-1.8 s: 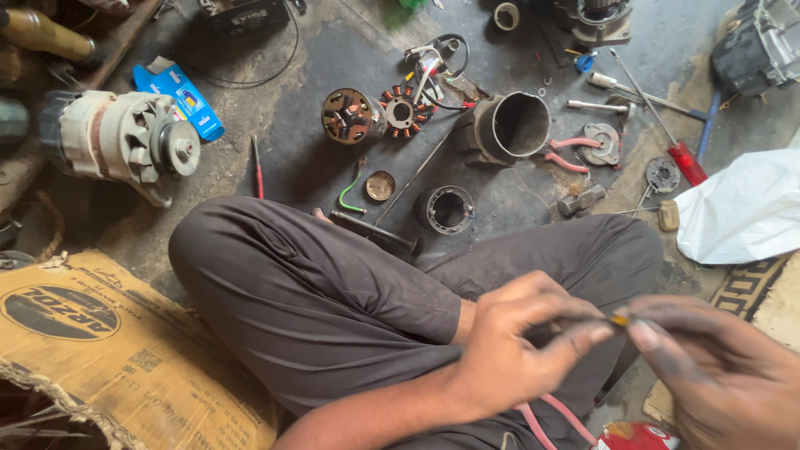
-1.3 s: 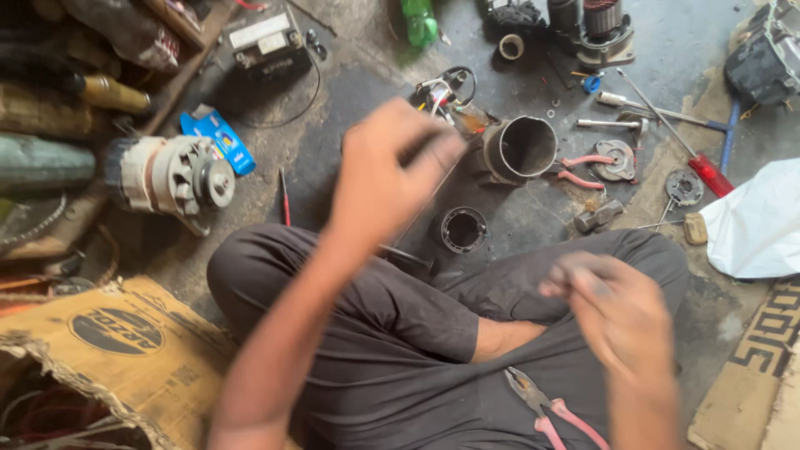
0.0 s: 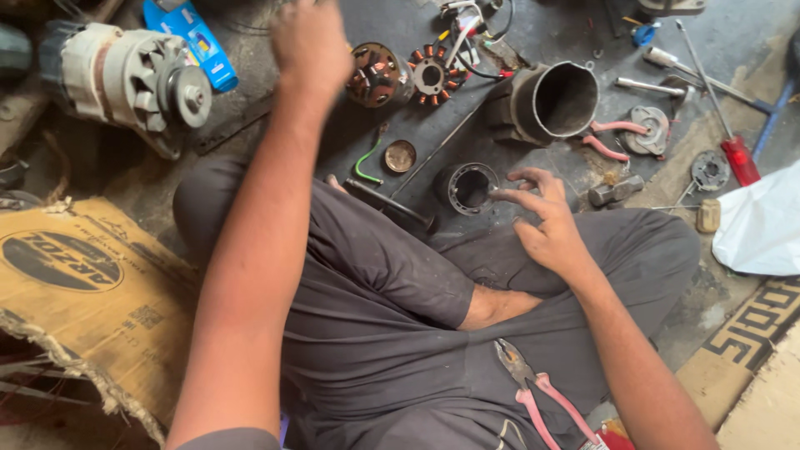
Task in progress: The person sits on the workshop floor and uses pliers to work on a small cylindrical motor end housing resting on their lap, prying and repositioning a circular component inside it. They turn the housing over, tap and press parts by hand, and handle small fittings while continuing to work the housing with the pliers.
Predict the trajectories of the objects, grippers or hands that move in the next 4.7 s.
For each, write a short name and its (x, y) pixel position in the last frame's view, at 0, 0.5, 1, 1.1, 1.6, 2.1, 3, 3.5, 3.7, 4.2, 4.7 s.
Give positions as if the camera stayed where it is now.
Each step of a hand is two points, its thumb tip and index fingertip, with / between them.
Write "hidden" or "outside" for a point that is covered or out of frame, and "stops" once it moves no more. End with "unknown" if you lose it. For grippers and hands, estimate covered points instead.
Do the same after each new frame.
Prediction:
flat metal blade with yellow tip: (254, 115) (270, 98) stops
small black cylindrical motor housing: (470, 189) (470, 189) (488, 218) (489, 219) (493, 212) stops
left hand: (349, 42)/(339, 17) (453, 210)/(486, 162) (476, 242)/(468, 185) (472, 241)/(462, 195) (467, 184)/(472, 174) (476, 196)/(481, 189) (465, 195)/(484, 190) (481, 216)/(476, 188) (479, 212)/(472, 191) stops
right hand: (522, 227)/(497, 194) (521, 260)/(513, 211) (501, 267)/(498, 223) (502, 266)/(490, 221) (511, 246)/(486, 207) (507, 246)/(482, 204) (495, 241)/(475, 198) (493, 251)/(501, 216) (496, 242)/(505, 213) (485, 237)/(494, 203) (487, 222)/(493, 203)

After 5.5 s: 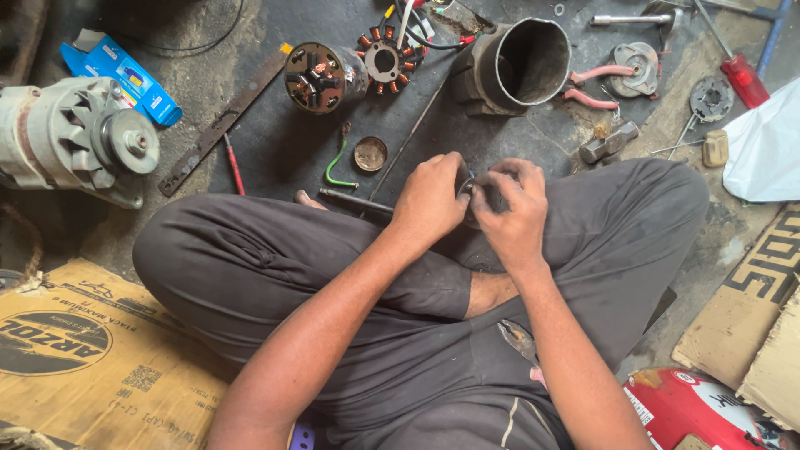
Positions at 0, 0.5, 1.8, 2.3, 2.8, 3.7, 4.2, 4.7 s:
right hand: (479, 192)/(483, 179) (481, 194)/(480, 177) (483, 195)/(482, 178) (491, 190)/(489, 177) (485, 194)/(482, 178) stops

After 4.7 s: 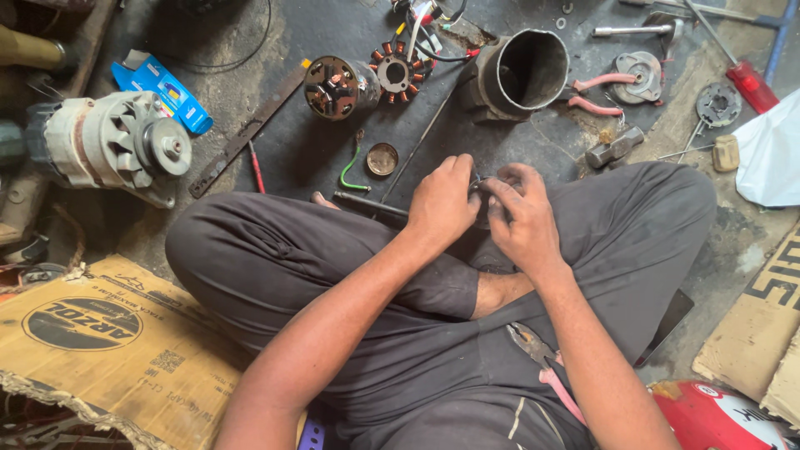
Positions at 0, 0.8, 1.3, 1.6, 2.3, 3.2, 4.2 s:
large pink-handled combination pliers: (546, 365) (546, 365) (546, 365) (546, 365) (546, 365) (546, 365) (567, 321)
left hand: (475, 193)/(466, 174) (472, 194)/(465, 173) (475, 193)/(464, 173) (477, 191)/(463, 174) (476, 193)/(464, 170) (319, 131)/(292, 115) (365, 211)/(332, 198)
right hand: (495, 203)/(486, 183) (491, 207)/(487, 182) (491, 205)/(485, 180) (499, 202)/(500, 181) (493, 201)/(485, 180) (664, 261)/(680, 262) (550, 328)/(549, 296)

